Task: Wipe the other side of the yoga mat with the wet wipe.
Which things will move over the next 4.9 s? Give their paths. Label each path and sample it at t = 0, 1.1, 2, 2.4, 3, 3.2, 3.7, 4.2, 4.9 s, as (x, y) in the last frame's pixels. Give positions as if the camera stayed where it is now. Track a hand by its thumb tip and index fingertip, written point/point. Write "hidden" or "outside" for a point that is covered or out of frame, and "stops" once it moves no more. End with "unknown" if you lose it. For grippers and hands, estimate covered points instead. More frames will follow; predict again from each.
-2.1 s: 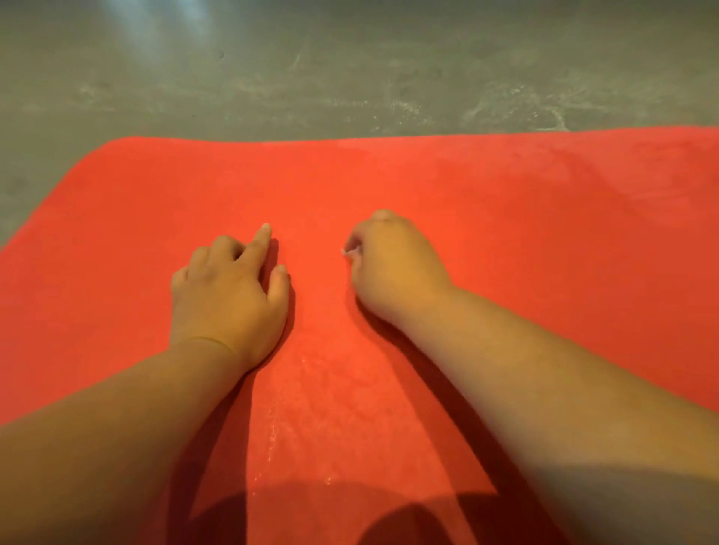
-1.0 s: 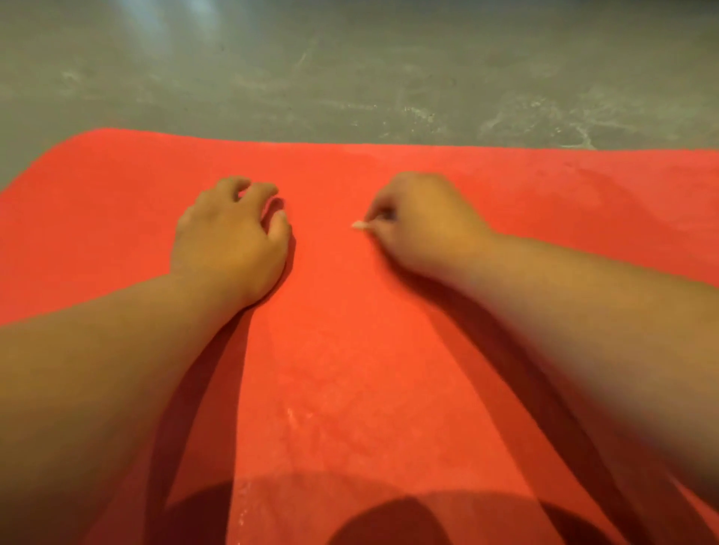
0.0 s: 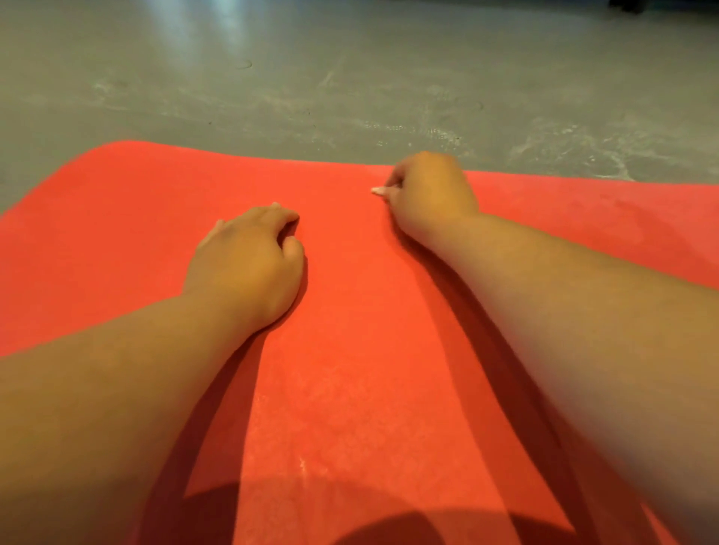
small crumpled white wet wipe: (380, 191) (362, 166) (464, 184) (617, 186) (509, 181) (475, 180) (537, 205) (580, 207) (545, 254)
left hand: (291, 233)/(296, 207) (305, 214)/(304, 185) (428, 234)/(414, 206) (429, 235)/(416, 207) (425, 232)/(416, 208) (429, 236)/(416, 208) (427, 234)/(413, 213) (437, 238)/(439, 220) (446, 242)/(438, 233)
right hand: (390, 190)/(394, 190) (385, 164)/(378, 167) (474, 180)/(465, 179) (628, 201)/(639, 197) (603, 181)/(596, 181) (501, 175)/(490, 173) (555, 209)/(544, 206) (598, 211)/(590, 213) (560, 249)/(548, 251)

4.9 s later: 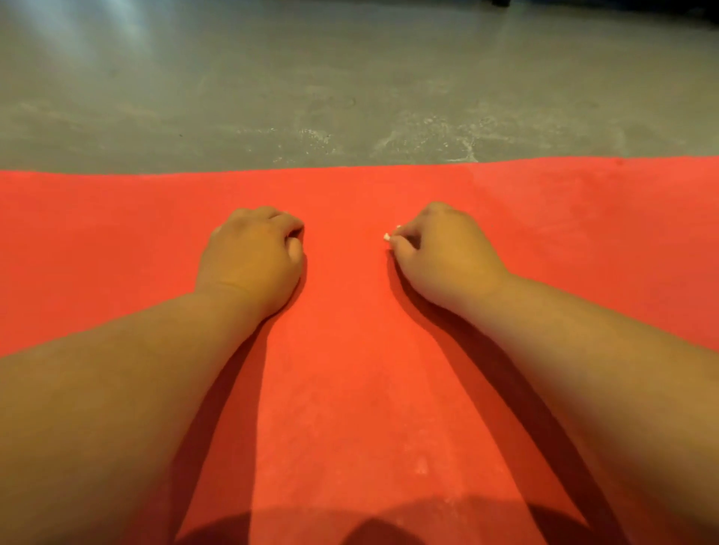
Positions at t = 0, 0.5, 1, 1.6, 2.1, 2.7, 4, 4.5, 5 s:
small crumpled white wet wipe: (390, 236) (363, 288) (475, 217) (473, 197) (503, 258) (509, 298) (229, 354) (248, 360) (255, 354)
left hand: (291, 238)/(297, 229) (337, 375)/(313, 275) (333, 371)/(323, 257) (327, 375)/(325, 255) (322, 473)/(318, 326) (319, 473)/(301, 320) (216, 358)/(220, 339) (237, 360)/(251, 346) (255, 351)/(265, 347)
right hand: (397, 230)/(395, 233) (377, 280)/(375, 278) (486, 221)/(484, 222) (484, 203)/(481, 204) (513, 261)/(511, 261) (535, 306)/(522, 295) outside/(550, 375) (540, 543)/(543, 369) (607, 481)/(620, 352)

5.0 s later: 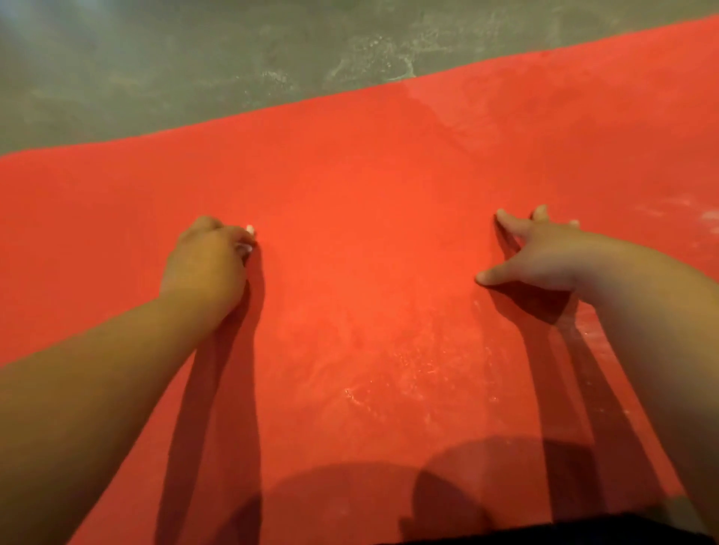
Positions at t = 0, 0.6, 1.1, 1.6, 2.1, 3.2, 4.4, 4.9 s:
small crumpled white wet wipe: (247, 238) (368, 209) (435, 197) (446, 228) (475, 248) (415, 360) (362, 321) (298, 345)
left hand: (245, 234)/(253, 235) (358, 209)/(360, 207) (436, 196)/(441, 192) (376, 299)/(359, 227) (309, 363)/(269, 270) (290, 422)/(280, 292) (260, 444)/(226, 313) (231, 472)/(215, 325)
right hand: (473, 280)/(497, 206) (468, 292)/(483, 205) (467, 292)/(481, 202) (445, 223)/(445, 214) (472, 245)/(479, 245) (413, 352)/(425, 350) (355, 317)/(364, 316) (289, 340)/(305, 335)

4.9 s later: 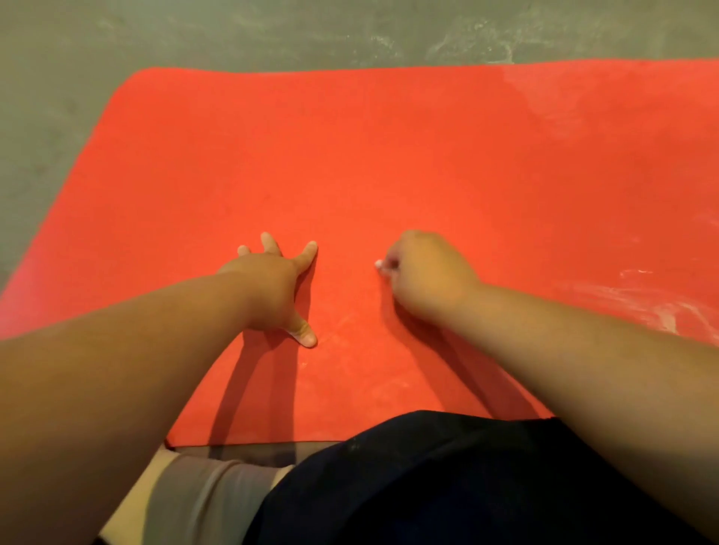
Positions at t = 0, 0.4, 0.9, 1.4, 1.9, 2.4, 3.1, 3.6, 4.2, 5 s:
small crumpled white wet wipe: (381, 265) (378, 241) (363, 264) (401, 285) (422, 295) (468, 290) (461, 362) (505, 375) (571, 292) (593, 362)
left hand: (315, 346)/(315, 237) (314, 344)/(315, 236) (277, 340)/(301, 254) (278, 334)/(303, 261) (284, 357)/(304, 299) (302, 368)/(324, 278) (443, 378)/(459, 265) (443, 379)/(473, 267) (475, 382)/(508, 263) (527, 390)/(560, 269)
right hand: (378, 258)/(386, 260) (379, 232)/(388, 234) (362, 259)/(373, 265) (399, 277)/(417, 281) (419, 290)/(438, 290) (458, 286)/(473, 294) (457, 355)/(457, 356) (505, 371)/(497, 370) (573, 289)/(571, 291) (596, 362)/(581, 363)

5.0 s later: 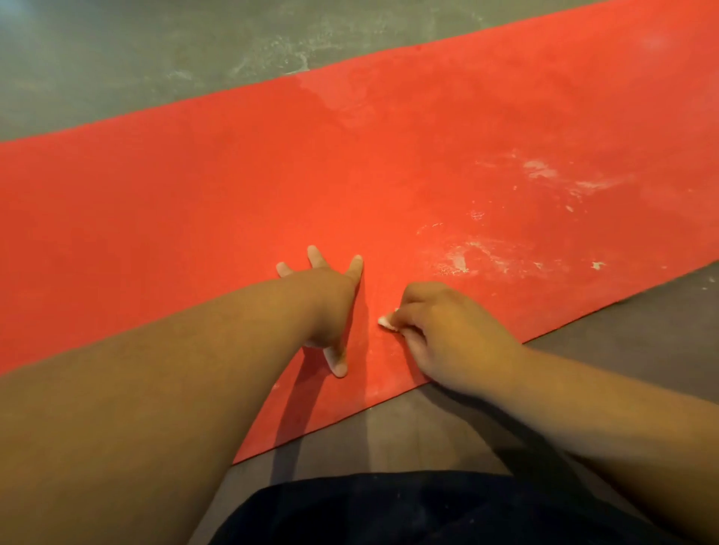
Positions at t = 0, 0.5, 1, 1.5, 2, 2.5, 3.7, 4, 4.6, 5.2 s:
small crumpled white wet wipe: (388, 323) (411, 306) (432, 268) (453, 303) (419, 271) (447, 324) (426, 218) (441, 253) (450, 240) (444, 268)
left hand: (348, 369)/(359, 245) (345, 369)/(360, 245) (352, 366)/(358, 248) (443, 296)/(441, 291) (421, 268)/(416, 267) (454, 324)/(436, 331) (429, 209)/(423, 210) (442, 244)/(438, 246) (455, 233)/(448, 230) (408, 265)/(407, 230)
right hand: (385, 322)/(383, 327) (418, 307)/(415, 308) (440, 261)/(437, 271) (511, 277)/(499, 266) (504, 282)/(492, 266) (503, 285)/(491, 268) (502, 284)/(492, 267) (504, 286)/(493, 266) (501, 283)/(490, 264) (450, 285)/(442, 272)

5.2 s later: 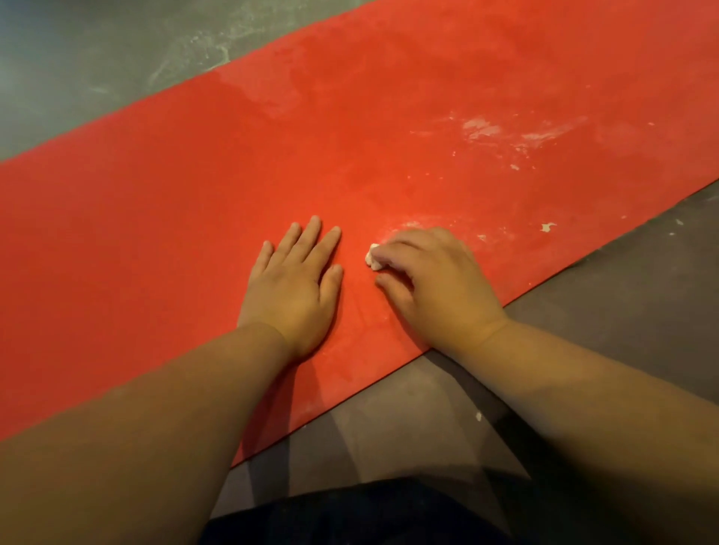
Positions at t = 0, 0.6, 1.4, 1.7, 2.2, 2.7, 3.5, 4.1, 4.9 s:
small crumpled white wet wipe: (375, 257) (363, 323) (287, 381) (378, 319) (313, 328) (234, 375) (243, 443) (225, 416) outside
left hand: (337, 260)/(336, 220) (331, 291)/(333, 239) (252, 446)/(268, 331) (182, 456)/(202, 336) (90, 526)/(98, 398) (92, 519)/(105, 390) (227, 457)/(249, 448) (213, 416)/(222, 411) outside
right hand: (383, 275)/(375, 261) (355, 321)/(368, 324) (303, 373)/(299, 370) (392, 317)/(392, 326) (327, 328)/(325, 327) (249, 378)/(241, 381) (266, 365)/(266, 345) (265, 372)/(268, 348) (226, 377)/(247, 349)

